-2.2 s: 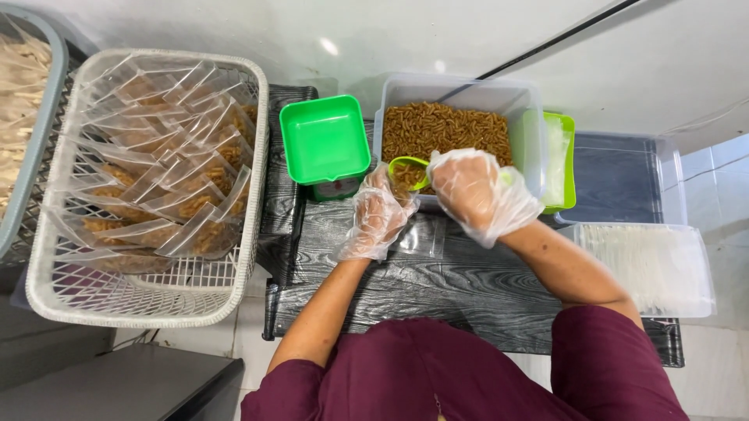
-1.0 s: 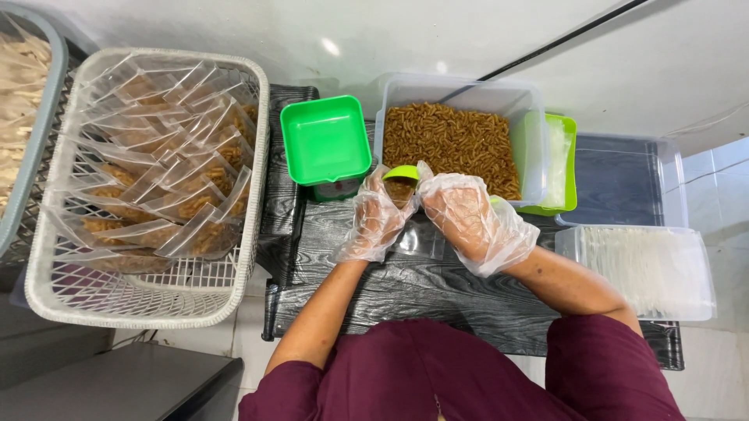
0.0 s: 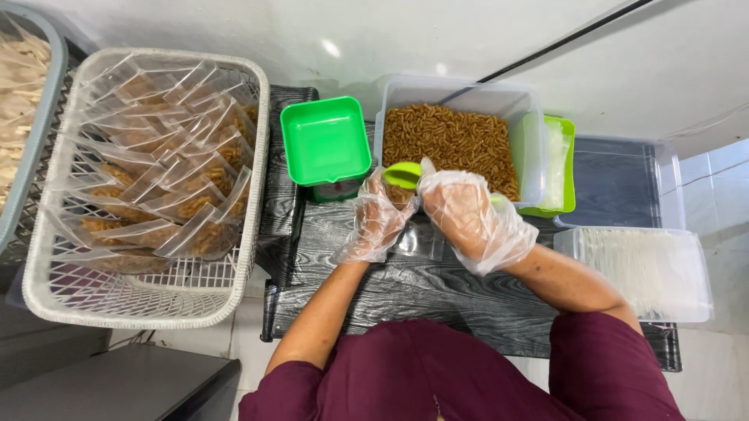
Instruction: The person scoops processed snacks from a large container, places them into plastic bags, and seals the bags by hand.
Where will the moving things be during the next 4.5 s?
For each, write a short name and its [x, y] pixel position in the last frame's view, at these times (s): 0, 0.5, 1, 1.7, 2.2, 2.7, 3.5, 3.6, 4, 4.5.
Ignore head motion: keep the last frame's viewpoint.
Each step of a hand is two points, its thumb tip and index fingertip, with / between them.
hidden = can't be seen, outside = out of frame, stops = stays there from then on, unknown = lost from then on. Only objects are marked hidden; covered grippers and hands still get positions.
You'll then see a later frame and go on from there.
lime green plastic scoop: [413, 175] [415, 178] [446, 144] [438, 179] [438, 173] [419, 185] [464, 160] [470, 170] [444, 188] [449, 164]
right hand: [450, 204]/[452, 211] [456, 210]/[456, 216] [471, 171]/[470, 175] [458, 188]/[456, 179] [459, 167]/[460, 168] [443, 180]/[451, 203] [476, 153]/[491, 168] [479, 155]/[491, 170] [455, 194]/[454, 182] [475, 169]/[466, 160]

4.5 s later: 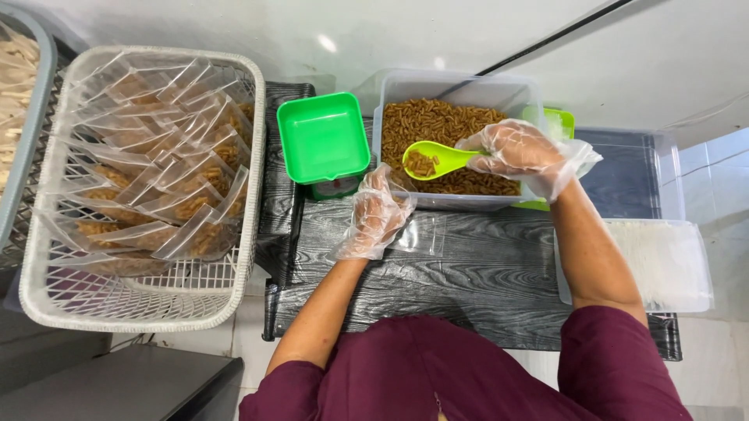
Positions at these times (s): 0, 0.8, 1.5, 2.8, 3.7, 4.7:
lime green plastic scoop: [446, 159] [416, 176] [451, 135] [442, 164] [442, 139] [430, 164]
clear plastic snack bag: [396, 195] [396, 193] [395, 193] [395, 195] [388, 189] [397, 215]
left hand: [407, 197]/[390, 168] [409, 190]/[387, 165] [398, 186]/[391, 165] [407, 188]/[391, 166] [409, 199]/[387, 170] [419, 243]/[380, 167]
right hand: [472, 163]/[463, 154] [446, 184]/[442, 199] [472, 141]/[469, 152] [469, 157]/[467, 146] [470, 148]/[471, 154] [390, 215]/[395, 215]

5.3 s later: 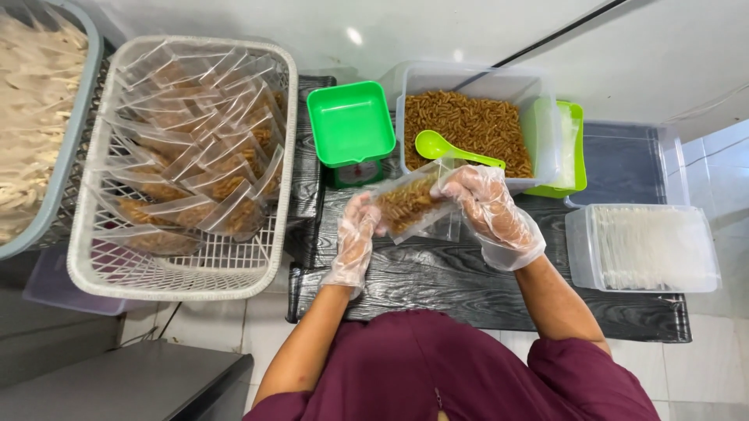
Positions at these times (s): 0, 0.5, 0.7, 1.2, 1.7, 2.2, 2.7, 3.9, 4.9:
clear plastic snack bag: [413, 201] [401, 223] [399, 227] [372, 238] [366, 249] [379, 221] [381, 199] [372, 148] [346, 108]
left hand: [378, 209]/[369, 197] [370, 228]/[362, 224] [361, 235]/[357, 231] [344, 245]/[341, 242] [335, 249]/[336, 239] [350, 231]/[349, 230] [357, 215]/[348, 208] [365, 155]/[362, 152] [322, 106]/[321, 83]
right hand: [438, 182]/[437, 193] [419, 219]/[422, 225] [419, 223]/[417, 226] [389, 237]/[389, 243] [380, 270]/[381, 270] [387, 231]/[391, 228] [383, 200]/[385, 197] [388, 140]/[382, 132] [369, 90]/[364, 70]

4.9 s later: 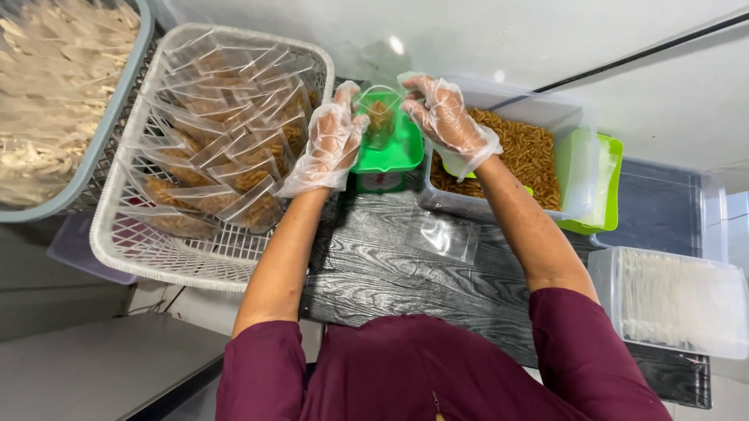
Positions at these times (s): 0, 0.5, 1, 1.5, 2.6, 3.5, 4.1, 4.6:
clear plastic snack bag: [379, 118] [378, 119] [378, 119] [382, 122] [394, 196] [352, 209] [242, 220] [203, 221]
left hand: [355, 113]/[357, 91] [353, 116]/[347, 84] [353, 117]/[347, 84] [371, 105]/[369, 91] [382, 169]/[377, 180] [311, 211]/[341, 200] [199, 201]/[220, 211] [176, 209]/[180, 210]
right hand: [404, 103]/[403, 82] [415, 108]/[413, 85] [416, 109]/[414, 87] [396, 97]/[394, 99] [405, 199]/[406, 184] [361, 182]/[369, 179] [242, 218]/[253, 210] [189, 227]/[196, 223]

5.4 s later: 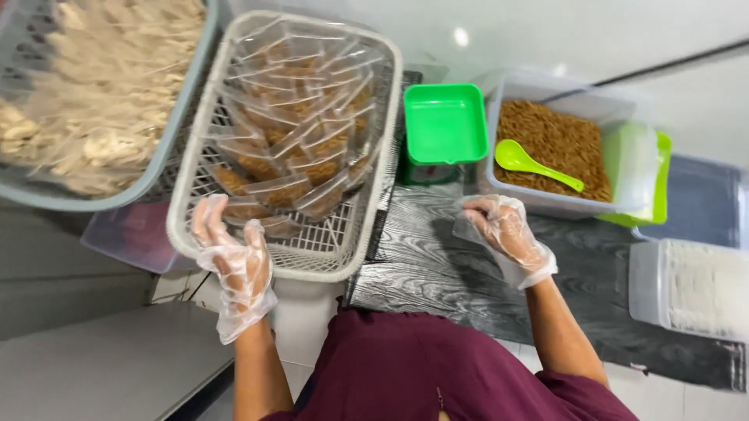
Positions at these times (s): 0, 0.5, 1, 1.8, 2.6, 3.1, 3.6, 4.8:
lime green plastic scoop: [531, 165] [531, 165] [531, 165] [531, 165] [531, 165] [518, 163] [518, 123] [559, 149]
clear plastic snack bag: [473, 227] [473, 227] [479, 242] [493, 229] [511, 209] [492, 191] [487, 193] [493, 184]
left hand: [261, 217]/[234, 196] [425, 210]/[433, 199] [454, 227]/[442, 207] [509, 253]/[495, 189] [524, 231]/[521, 179] [515, 206]/[494, 162] [512, 207]/[493, 162] [515, 196]/[492, 159]
right hand: [461, 214]/[462, 210] [502, 248]/[523, 222] [483, 245]/[499, 221] [503, 223]/[494, 211] [520, 206]/[516, 201] [523, 164]/[533, 162] [547, 128]/[546, 132] [573, 155]/[567, 142]

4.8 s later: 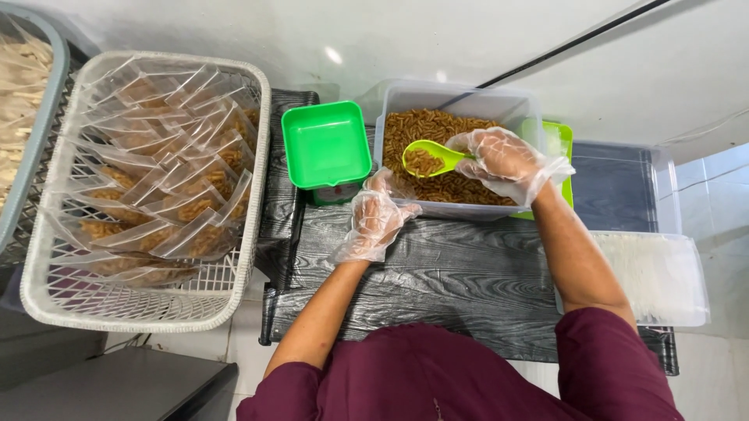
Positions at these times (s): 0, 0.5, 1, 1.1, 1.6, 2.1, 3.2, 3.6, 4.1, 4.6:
lime green plastic scoop: [445, 158] [420, 176] [421, 163] [438, 143] [427, 181] [433, 179] [417, 178] [466, 158] [433, 189] [427, 185]
right hand: [453, 165]/[450, 151] [439, 179]/[449, 177] [454, 180]/[457, 184] [457, 157]/[457, 163] [433, 181]/[433, 177] [445, 187]/[438, 174] [440, 173]/[440, 177] [478, 150]/[476, 160] [441, 187]/[445, 182] [439, 193]/[438, 186]

